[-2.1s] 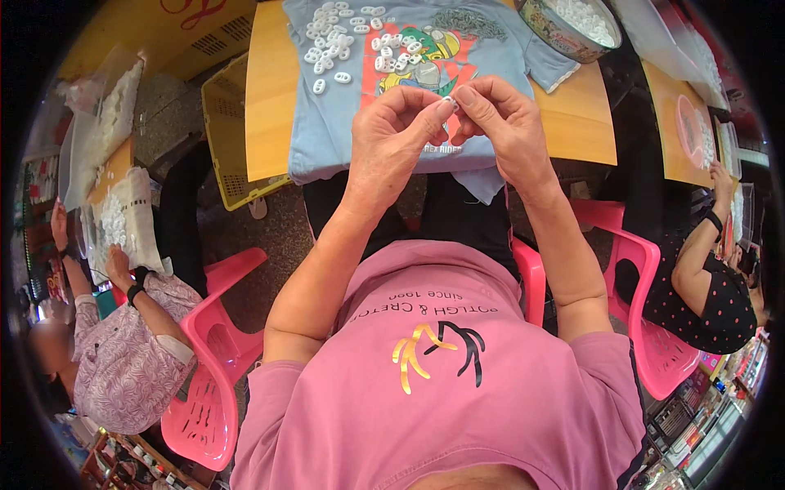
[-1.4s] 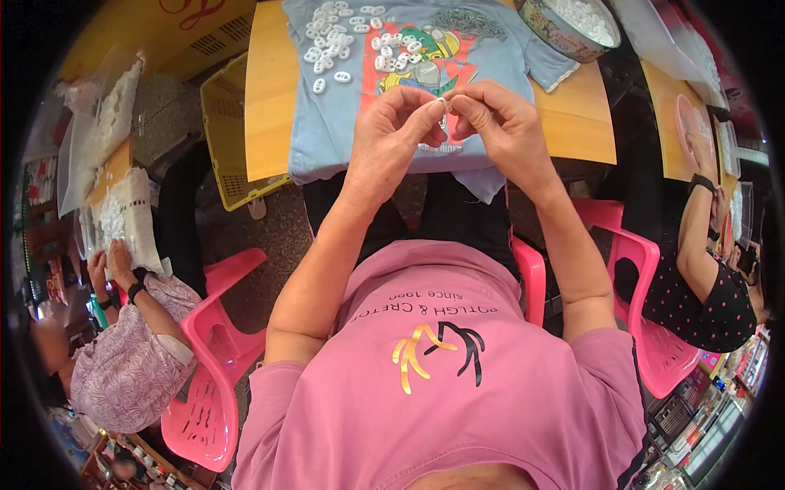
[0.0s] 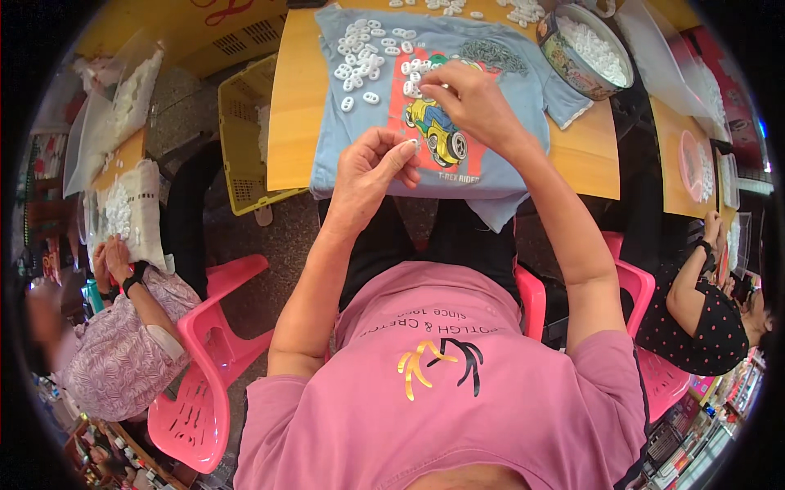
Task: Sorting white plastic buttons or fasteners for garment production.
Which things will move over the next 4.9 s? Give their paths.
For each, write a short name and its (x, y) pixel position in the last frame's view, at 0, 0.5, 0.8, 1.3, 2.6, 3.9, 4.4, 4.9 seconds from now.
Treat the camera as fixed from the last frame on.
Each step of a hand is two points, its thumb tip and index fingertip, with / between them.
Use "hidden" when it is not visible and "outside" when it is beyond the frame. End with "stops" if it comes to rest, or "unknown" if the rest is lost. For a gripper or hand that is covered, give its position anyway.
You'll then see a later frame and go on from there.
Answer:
small white plastic fastener insert: (415, 143) (407, 135) (417, 114) (437, 125) (454, 135) (460, 136) (452, 132) (440, 149)
white oval plastic fastener shell: hidden (414, 84) (443, 101) (454, 131) (467, 127) (467, 132) (455, 129) (442, 147)
left hand: (410, 145)/(412, 145) (404, 138)/(405, 138) (415, 119)/(418, 119) (428, 126)/(432, 120) (449, 136)/(451, 133) (460, 140)/(455, 138) (449, 139)/(447, 137) (442, 152)/(465, 140)
right hand: (428, 88)/(425, 80) (421, 84)/(414, 76) (455, 95)/(435, 86) (467, 134)/(462, 120) (480, 134)/(473, 117) (479, 138)/(467, 119) (467, 139)/(457, 120) (460, 150)/(459, 99)

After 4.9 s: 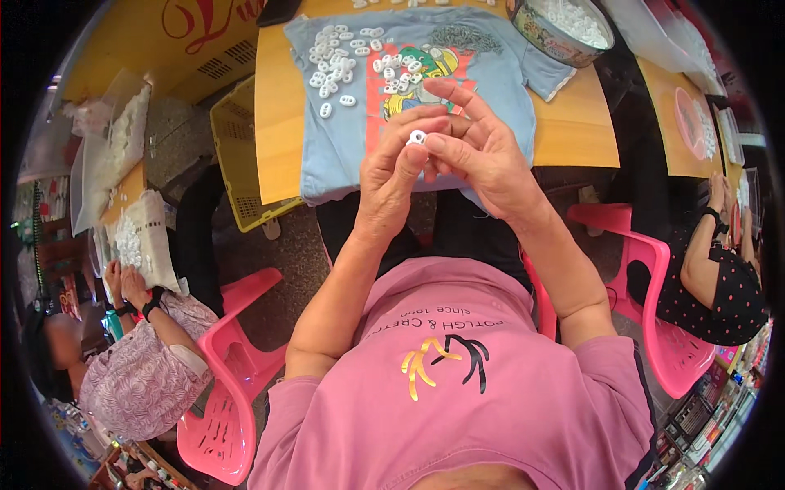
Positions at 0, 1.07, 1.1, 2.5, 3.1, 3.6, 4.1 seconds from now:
small white plastic fastener insert: hidden (388, 91) (388, 89) (440, 118) (444, 133) stops
thin metal needle tool: hidden hidden hidden hidden (468, 99) (468, 111) (473, 114)
left hand: (415, 142)/(441, 127) (232, 128)/(217, 122) (230, 129)/(211, 124) (436, 124)/(438, 119) (439, 137)/(439, 132) stops
right hand: (435, 138)/(429, 87) (402, 91)/(403, 85) (398, 92)/(400, 85) (454, 123)/(456, 117) (489, 66)/(488, 59) (488, 111)/(484, 102) (495, 113)/(496, 107)

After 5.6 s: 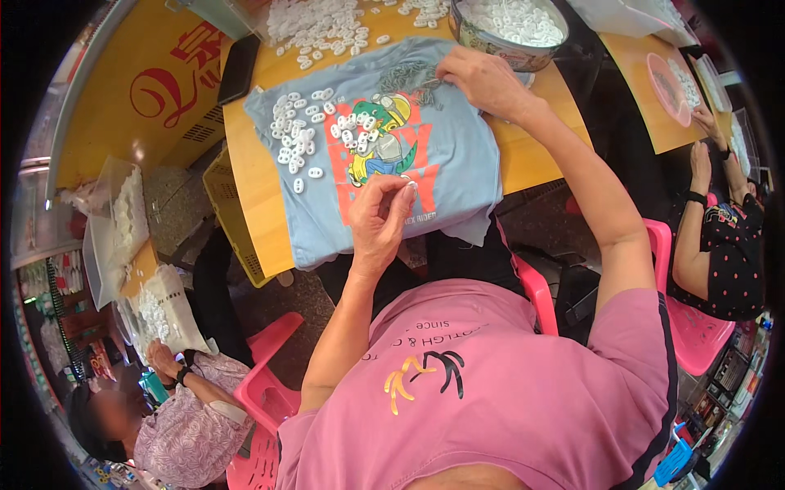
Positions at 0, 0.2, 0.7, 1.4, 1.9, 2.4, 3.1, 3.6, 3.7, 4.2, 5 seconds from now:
thin metal needle tool: (434, 82) (438, 93) (447, 91) (442, 87) (437, 104) (453, 104) (445, 97) (459, 140) (473, 126) (476, 83) hidden
right hand: (451, 73)/(448, 70) (459, 86)/(456, 82) (466, 86)/(463, 82) (459, 83)/(457, 80) (456, 94)/(454, 90) (474, 102)/(471, 99) (460, 97)/(457, 92) (485, 135)/(480, 131) (492, 129)/(486, 123) (490, 77)/(490, 69) (428, 117)/(431, 110)

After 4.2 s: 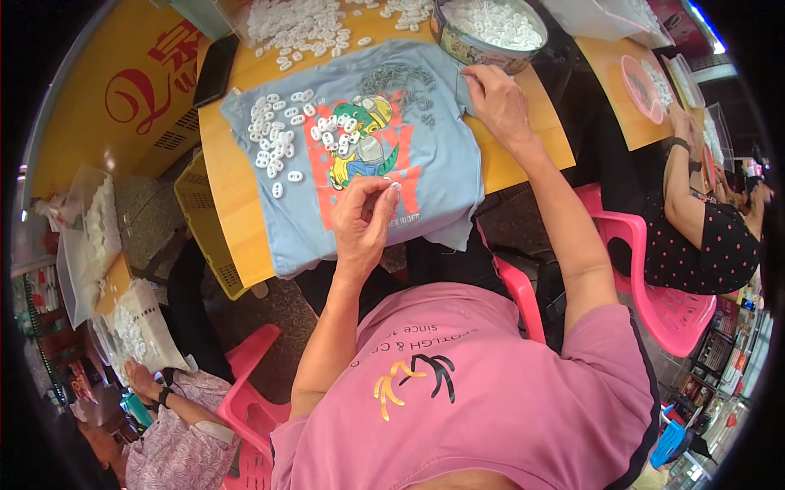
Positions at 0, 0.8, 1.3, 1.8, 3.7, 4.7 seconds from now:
small white plastic fastener insert: (396, 185) (397, 181) (384, 169) (385, 170) (418, 120) (413, 131)
tiny metal spring: hidden (404, 120) (419, 111) (424, 106) (420, 113) (428, 116)
left hand: (393, 191)/(391, 188) (394, 187)/(394, 183) (381, 175)/(382, 172) (383, 174)/(381, 169) (414, 126)/(414, 119) (406, 133)/(412, 131)
right hand: (471, 79)/(470, 71) (410, 118)/(413, 111) (426, 109)/(414, 97) (436, 102)/(426, 98) (428, 111)/(412, 85) (436, 114)/(426, 119)

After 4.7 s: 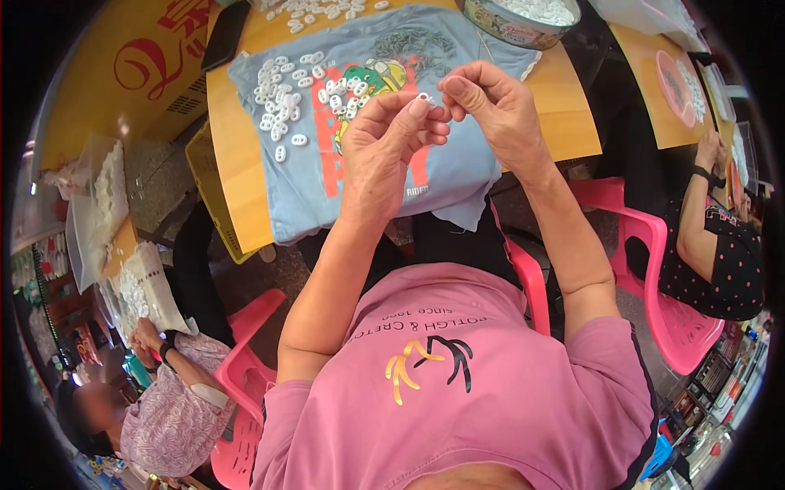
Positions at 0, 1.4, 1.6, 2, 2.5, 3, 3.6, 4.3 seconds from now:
small white plastic fastener insert: (424, 98) (411, 109) (410, 105) (412, 141) (408, 181) (297, 186) (312, 158) (333, 141)
white oval plastic fastener shell: hidden hidden hidden hidden hidden (297, 142) (304, 147) (325, 139)
tiny metal spring: (443, 83) (414, 104) hidden hidden hidden hidden hidden hidden
left hand: (416, 99)/(424, 97) (413, 117)/(408, 116) (410, 112)/(407, 109) (410, 147)/(410, 144) (406, 186)/(403, 184) (294, 191)/(299, 187) (307, 165)/(314, 160) (328, 148)/(333, 144)
right hand: (451, 81)/(441, 86) (415, 100)/(416, 108) (420, 96)/(419, 105) (426, 139)/(434, 134) (412, 184)/(421, 182) (310, 130)/(315, 120) (326, 134)/(322, 127) (350, 135)/(346, 118)

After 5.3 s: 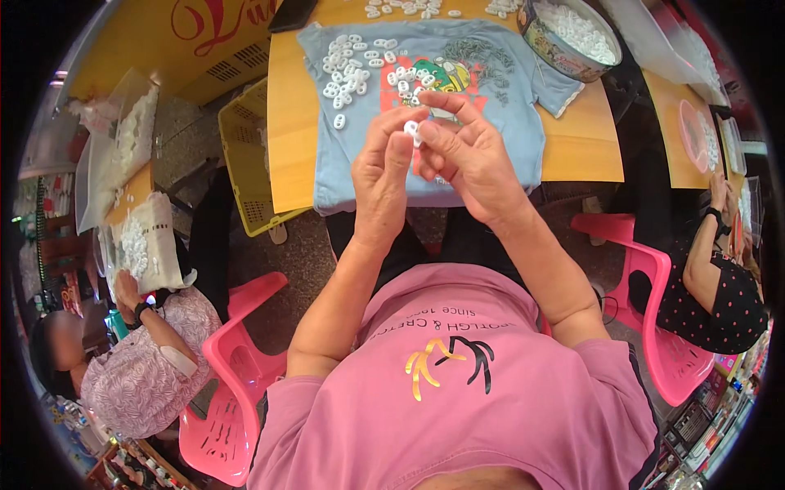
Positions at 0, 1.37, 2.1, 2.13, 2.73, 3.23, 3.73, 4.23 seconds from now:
small white plastic fastener insert: hidden (426, 94) (447, 117) (448, 122) (456, 163) (453, 162) (473, 167) (469, 154)
left hand: (399, 130)/(417, 115) (245, 138)/(222, 135) (430, 135)/(432, 116) (434, 141)/(437, 124) (448, 173)/(453, 160) (448, 177)/(451, 150) (467, 173)/(469, 125) (464, 157)/(467, 149)
right hand: (428, 125)/(419, 102) (439, 92)/(437, 85) (450, 113)/(446, 125) (452, 120)/(446, 130) (463, 167)/(463, 160) (466, 174)/(465, 160) (484, 177)/(482, 165) (500, 107)/(502, 101)

